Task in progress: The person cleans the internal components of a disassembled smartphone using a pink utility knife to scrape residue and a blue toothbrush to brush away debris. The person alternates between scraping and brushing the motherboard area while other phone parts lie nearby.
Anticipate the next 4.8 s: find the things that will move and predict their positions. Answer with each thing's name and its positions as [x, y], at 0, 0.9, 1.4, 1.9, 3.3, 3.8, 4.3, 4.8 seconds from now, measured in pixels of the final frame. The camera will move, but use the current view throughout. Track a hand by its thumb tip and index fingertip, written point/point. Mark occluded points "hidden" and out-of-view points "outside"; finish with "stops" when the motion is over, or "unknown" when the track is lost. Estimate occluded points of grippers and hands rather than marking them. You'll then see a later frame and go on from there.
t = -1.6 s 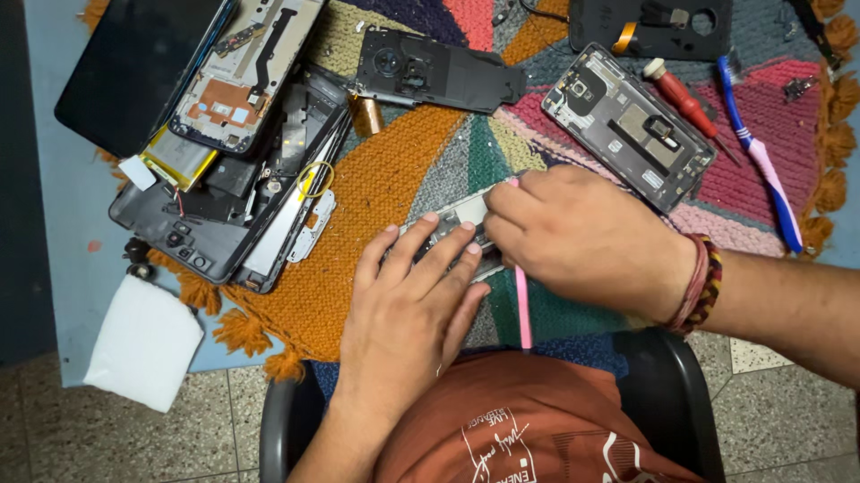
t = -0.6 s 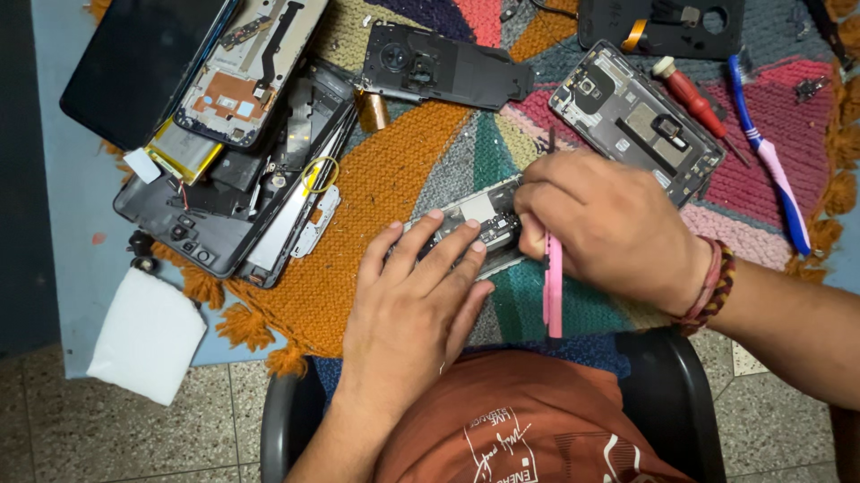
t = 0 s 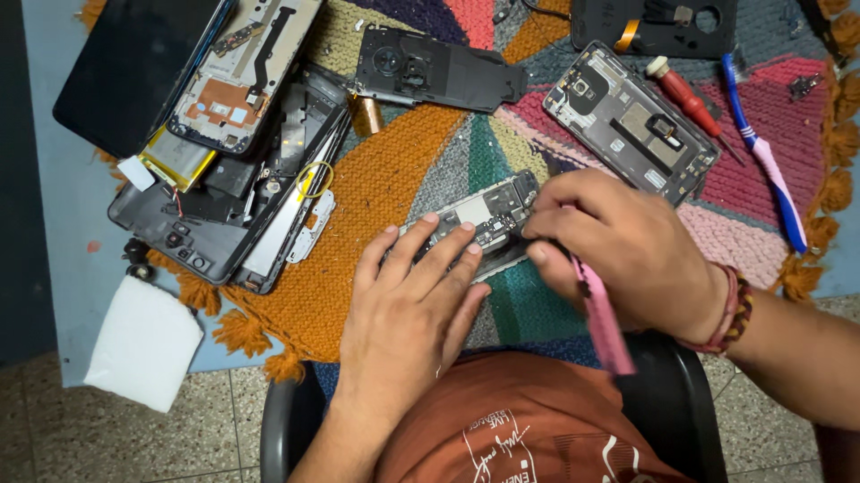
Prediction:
pink utility knife: [597, 306] [624, 320] [623, 325] [585, 312] [598, 311] [643, 317] [612, 335] [606, 336]
open silver phone chassis: [470, 232] [479, 232] [485, 231] [482, 230] [521, 269] [526, 269] [520, 269] [519, 268]
small black circuit board: [493, 229] [493, 229] [493, 232] [487, 223] [509, 257] stops
left hand: [482, 293]/[473, 254] [481, 294]/[475, 254] [475, 287]/[468, 252] [474, 282]/[461, 245] [516, 321]/[497, 263] [514, 318]/[498, 266] [514, 321]/[500, 271] [512, 323]/[499, 273]
right hand: [530, 253]/[540, 231] [554, 288]/[566, 273] [554, 274]/[568, 247] [540, 279]/[544, 247] [537, 289]/[547, 263] [561, 307]/[551, 264] [540, 314]/[546, 296] [538, 314]/[540, 295]

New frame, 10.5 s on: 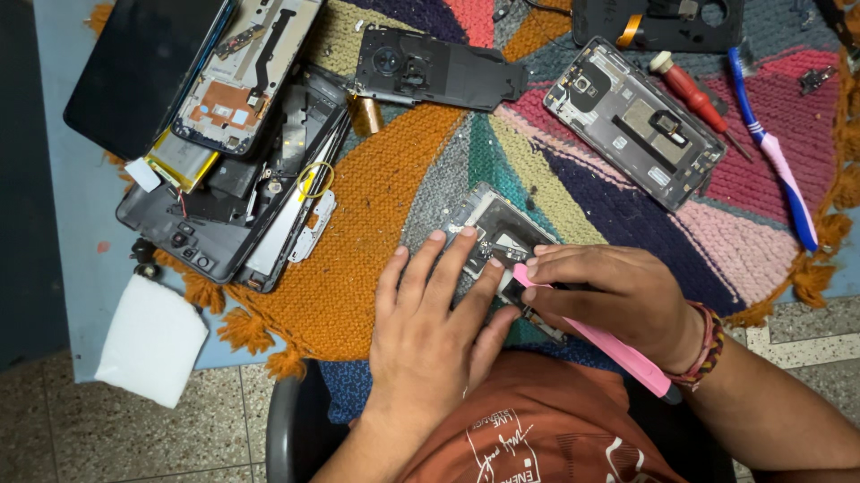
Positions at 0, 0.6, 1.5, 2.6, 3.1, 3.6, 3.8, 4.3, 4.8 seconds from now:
pink utility knife: [594, 333] [595, 335] [589, 336] [543, 313] [482, 316] [478, 326] [480, 327] [482, 316] [517, 307]
open silver phone chassis: [516, 262] [517, 263] [516, 261] [506, 264] [475, 233] [469, 226] [469, 227] [466, 230] [499, 265]
left hand: [511, 315]/[496, 265] [512, 316]/[497, 266] [510, 315]/[496, 265] [505, 308]/[489, 267] [494, 309]/[485, 269] [484, 313]/[483, 273] [484, 313]/[484, 274] [478, 314]/[484, 271] [490, 301]/[484, 276]
right hand: [538, 318]/[533, 299] [536, 319]/[539, 301] [537, 319]/[534, 303] [510, 268]/[503, 246] [507, 271]/[504, 252] [496, 267]/[505, 255] [495, 271]/[507, 260] [497, 267]/[502, 252] [512, 260]/[507, 242]

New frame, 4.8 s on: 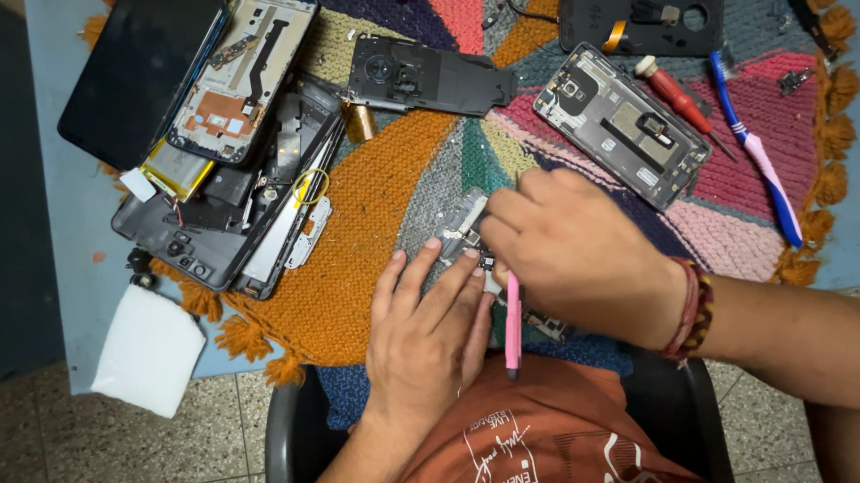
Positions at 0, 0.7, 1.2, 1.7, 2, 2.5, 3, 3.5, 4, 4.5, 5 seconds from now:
pink utility knife: [513, 306] [656, 293] [597, 319] [607, 342] [640, 321] [643, 313] [639, 312] [637, 310] [645, 310] [646, 315] [637, 320]
open silver phone chassis: [494, 266] [520, 264] [518, 264] [515, 265] [516, 266] [522, 265] [519, 263] [519, 260] stops
small black circuit board: [482, 258] [505, 260] [504, 253] [501, 250] [501, 249] [520, 245] [518, 239] [519, 235] [524, 246] [517, 248] [514, 248]
left hand: [486, 301]/[480, 276] [489, 299]/[484, 275] [505, 304]/[486, 267] [514, 317]/[494, 259] [521, 317]/[499, 262] [520, 291]/[512, 258] [523, 292]/[511, 252] [524, 289]/[521, 252] [518, 277]/[507, 234] [514, 295]/[502, 264] [507, 289]/[495, 263]
right hand: [507, 260]/[503, 242] [581, 238]/[594, 237] [554, 281]/[545, 255] [561, 306]/[534, 285] [576, 293]/[576, 276] [575, 296]/[590, 269] [573, 296]/[585, 274] [575, 296]/[585, 272] [577, 293]/[596, 266] [578, 297]/[594, 272] [571, 299]/[589, 279]

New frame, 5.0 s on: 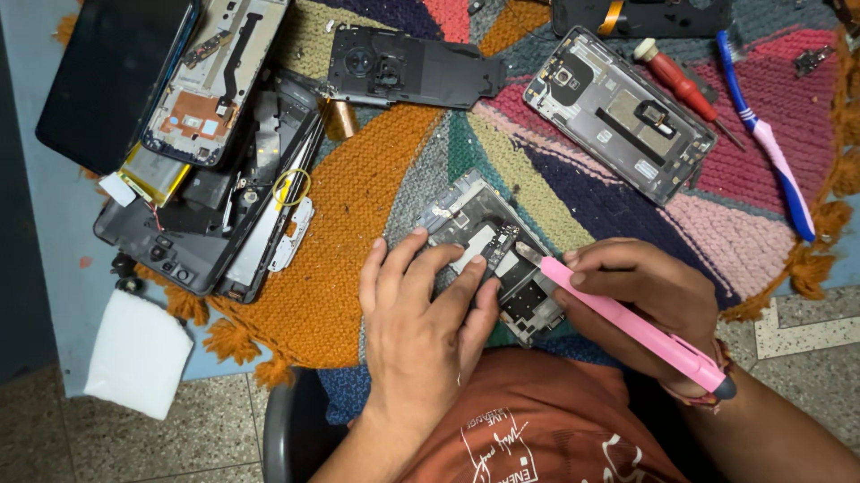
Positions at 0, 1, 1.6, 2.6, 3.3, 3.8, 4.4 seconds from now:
pink utility knife: [629, 322] [625, 320] [622, 325] [668, 313] [686, 240] [600, 173] [600, 173]
small black circuit board: [499, 247] [498, 248] [498, 248] [499, 251] [502, 256] [497, 259] [499, 266]
left hand: [492, 290]/[479, 263] [492, 290]/[480, 267] [492, 289]/[479, 268] [489, 292]/[481, 269] [485, 295]/[482, 276] [480, 296]/[475, 279] [480, 301]/[476, 285]
right hand: [560, 299]/[577, 279] [555, 300]/[570, 283] [555, 304]/[570, 286] [585, 282]/[598, 268] [619, 262]/[629, 225] [566, 288]/[590, 239] [574, 282]/[548, 225]

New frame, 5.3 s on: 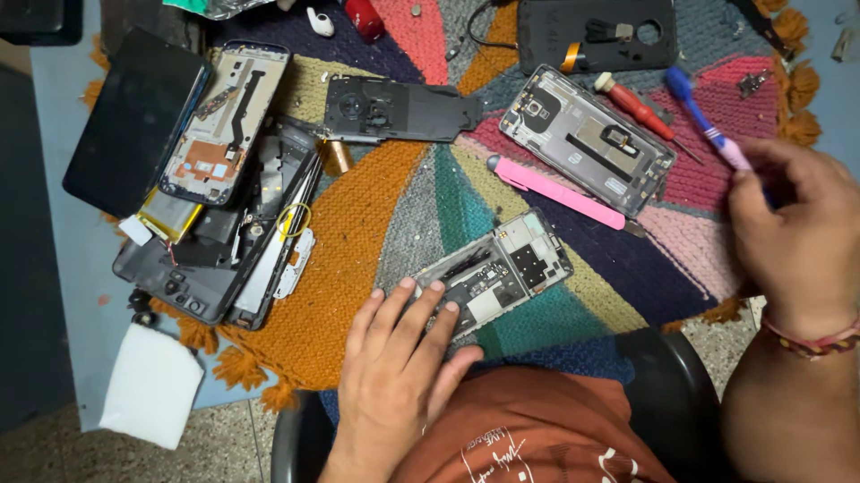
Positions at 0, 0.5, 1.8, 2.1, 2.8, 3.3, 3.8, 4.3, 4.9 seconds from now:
blue and pink toothbrush: [726, 148] [625, 281] [562, 301] [556, 305] [494, 216] [505, 162] [507, 238] [506, 229] [500, 224]
open silver phone chassis: [486, 276] [487, 278] [484, 278] [485, 275] [445, 264] stops
left hand: [473, 354]/[451, 307] [472, 355]/[455, 307] [484, 373]/[451, 310] [481, 373]/[452, 308] [418, 340]/[406, 294] stops
right hand: [745, 177]/[749, 154] [626, 298]/[619, 263] [611, 344]/[567, 308] [593, 339]/[549, 305] [505, 239]/[482, 200] [523, 184]/[498, 143] [551, 250]/[497, 237] [550, 232]/[506, 228] [541, 229]/[499, 223]

